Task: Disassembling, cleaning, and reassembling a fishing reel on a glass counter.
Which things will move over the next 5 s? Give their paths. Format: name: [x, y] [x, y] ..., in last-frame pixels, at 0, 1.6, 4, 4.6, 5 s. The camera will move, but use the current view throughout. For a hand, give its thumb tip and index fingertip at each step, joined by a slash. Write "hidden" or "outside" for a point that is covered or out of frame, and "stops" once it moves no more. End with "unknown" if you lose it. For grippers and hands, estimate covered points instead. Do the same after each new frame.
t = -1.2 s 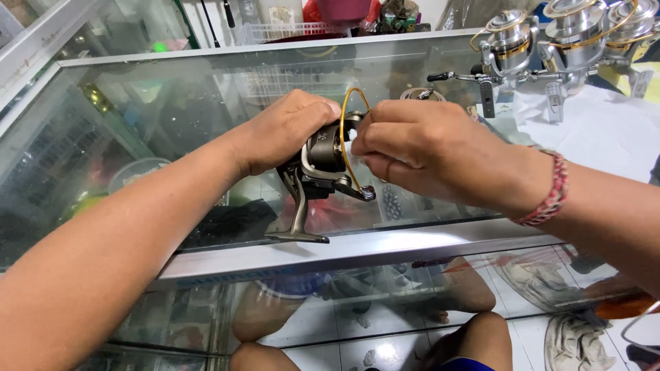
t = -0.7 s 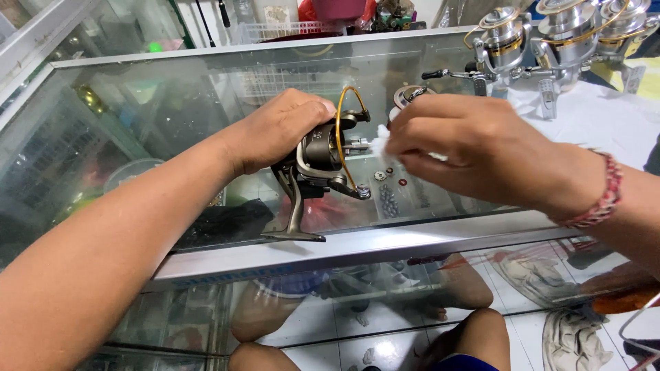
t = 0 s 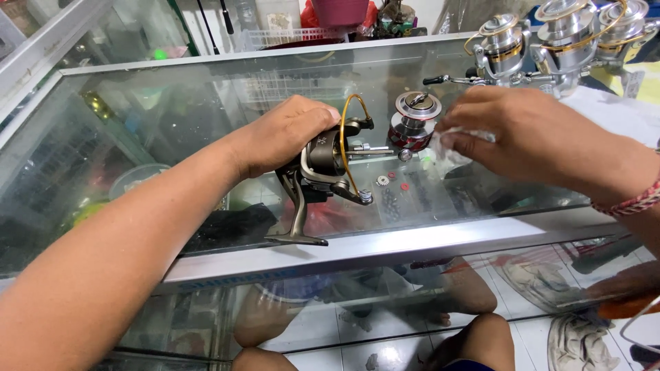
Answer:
dark spinning reel body with gold bail: [324, 153] [318, 146] [381, 104] [371, 120] [321, 100]
left hand: [335, 115]/[306, 132] [330, 98]/[321, 131] unknown
right hand: [444, 144]/[443, 134] [423, 115]/[422, 94] [406, 114]/[385, 82] [394, 134]/[376, 94] [422, 134]/[391, 94]

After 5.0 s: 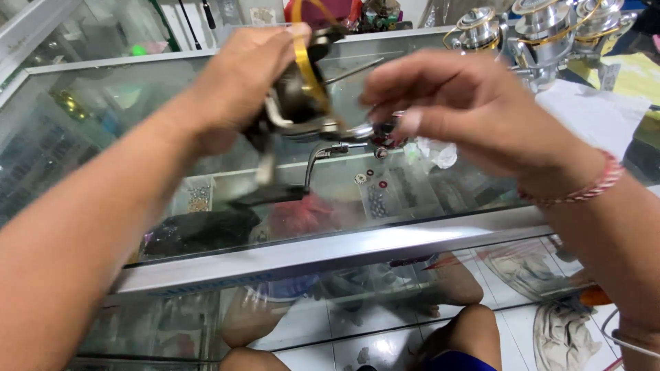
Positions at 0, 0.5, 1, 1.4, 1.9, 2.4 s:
dark spinning reel body with gold bail: [294, 95] [285, 137] [277, 125] [283, 141] [298, 139] [328, 146]
crumpled white tissue: [437, 154] [437, 154] [437, 154] [437, 154] [421, 87] [362, 138]
reel crank handle with dark knob: [315, 158] [315, 158] [309, 153] [327, 128] [327, 128] hidden
silver and red reel spool: [388, 128] [383, 113] [377, 103] stops
left hand: [306, 31]/[290, 67] [311, 89]/[313, 125] [289, 74]/[308, 109] [304, 90]/[306, 128] [305, 102]/[290, 128] [327, 100]/[307, 137]
right hand: [395, 129]/[363, 88] [393, 119]/[363, 98] [351, 162]/[320, 159] [409, 87]/[389, 97] [403, 108]/[402, 89] [358, 147]/[356, 143]

